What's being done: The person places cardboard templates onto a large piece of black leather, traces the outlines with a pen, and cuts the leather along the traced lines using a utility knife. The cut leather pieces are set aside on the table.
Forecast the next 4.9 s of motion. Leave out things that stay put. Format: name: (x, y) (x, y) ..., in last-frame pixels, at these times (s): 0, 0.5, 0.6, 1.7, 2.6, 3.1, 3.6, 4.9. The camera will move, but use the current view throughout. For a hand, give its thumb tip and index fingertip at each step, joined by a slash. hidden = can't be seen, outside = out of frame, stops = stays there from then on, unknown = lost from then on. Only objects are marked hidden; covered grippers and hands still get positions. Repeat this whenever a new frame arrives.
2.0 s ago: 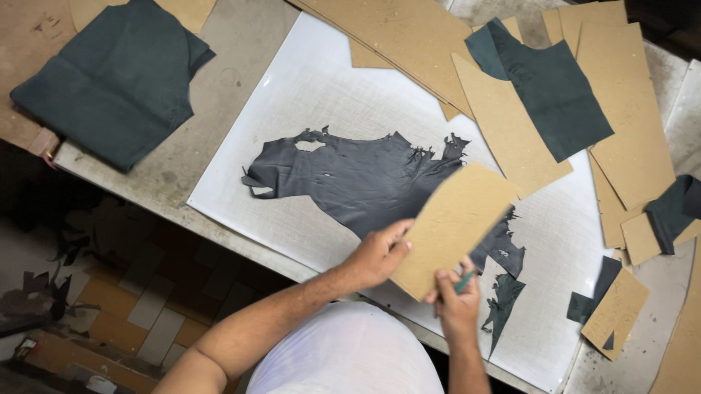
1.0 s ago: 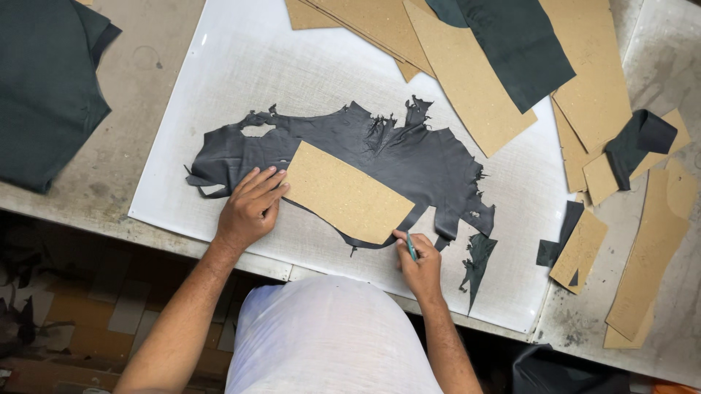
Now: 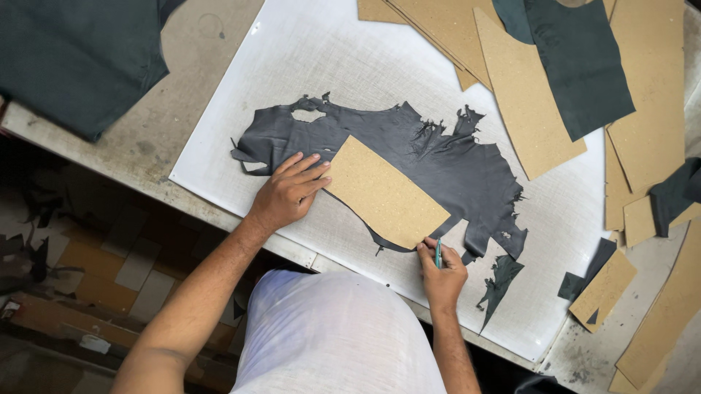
curved cardboard template: (386, 194) (393, 209) (395, 207) (372, 196) (382, 203) (387, 205) (393, 214) (370, 259)
teal utility knife: (438, 254) (340, 174) (333, 174) hidden (431, 241) (414, 298) hidden (420, 248)
left hand: (317, 187)/(327, 181) (379, 222)/(370, 198) (380, 222)/(371, 198) (377, 227)/(367, 199) (373, 234)/(390, 194) (359, 207)/(389, 188) (370, 187)/(407, 193) (335, 235)/(342, 229)
right hand: (423, 248)/(429, 239) (353, 180)/(341, 167) (346, 179)/(332, 168) (390, 170)/(383, 158) (426, 242)/(436, 237) (414, 296)/(414, 290) (329, 209)/(325, 191) (392, 248)/(392, 239)

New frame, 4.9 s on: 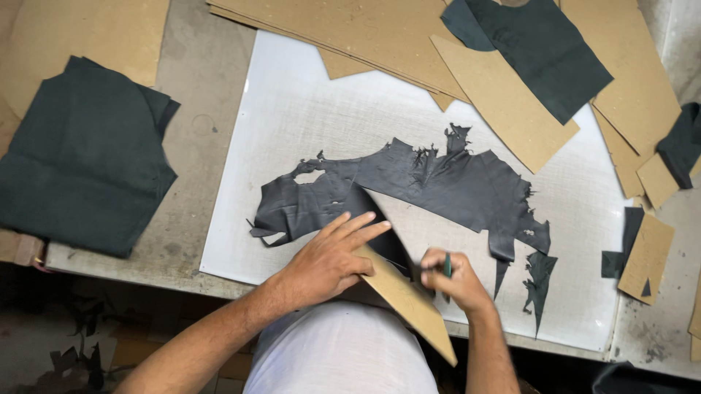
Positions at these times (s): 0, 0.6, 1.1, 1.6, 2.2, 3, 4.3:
curved cardboard template: (403, 298) (266, 106) stops
large ragged black leather piece: (438, 184) (433, 182) (452, 188) (467, 187) (423, 220) (431, 217) (445, 225)
teal utility knife: (447, 268) (418, 288) (469, 336) (571, 232) (506, 239) (550, 248) (576, 246)
curved dark leather panel: (386, 235) (300, 80) stops
black leather offcut: hidden (305, 204) (438, 348) hidden hidden hidden hidden
left hand: (363, 282)/(368, 274) (277, 203)/(248, 200) (370, 216)/(365, 213) (399, 165)/(381, 163) (346, 219)/(336, 197) (479, 298)/(503, 245) (386, 194)/(376, 194)
right hand: (420, 275)/(418, 266) (407, 282)/(414, 264) (449, 359)/(449, 351) (539, 221)/(558, 213) (490, 232)/(501, 241) (530, 239)/(533, 248) (355, 298)/(360, 233)

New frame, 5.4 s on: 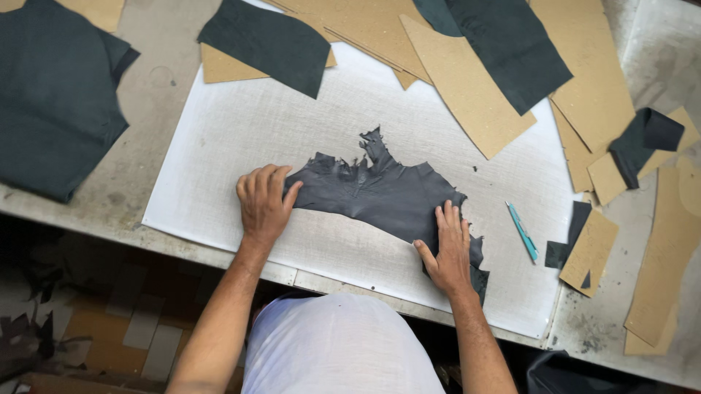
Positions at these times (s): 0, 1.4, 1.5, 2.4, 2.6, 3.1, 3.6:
large ragged black leather piece: (378, 197) (388, 197) (388, 197) (388, 197) (375, 200) (400, 180) (400, 180)
teal utility knife: (522, 233) (630, 220) (627, 206) (587, 273) (552, 257) (473, 214) (472, 231)
long rectangular cardboard template: (608, 177) (621, 177) (615, 175) (548, 150) (458, 195) (383, 202) (381, 204)
left hand: (307, 191)/(292, 168) (413, 238)/(418, 190) (422, 248)/(423, 193) (408, 275)/(412, 226) (361, 238)/(352, 190) (322, 218)/(317, 185) (338, 220)/(339, 182)
right hand: (414, 243)/(438, 210) (607, 192)/(608, 206) (604, 181)/(605, 204) (593, 247)/(608, 248) (538, 227)/(550, 217) (455, 213)/(467, 200) (457, 225)/(463, 214)

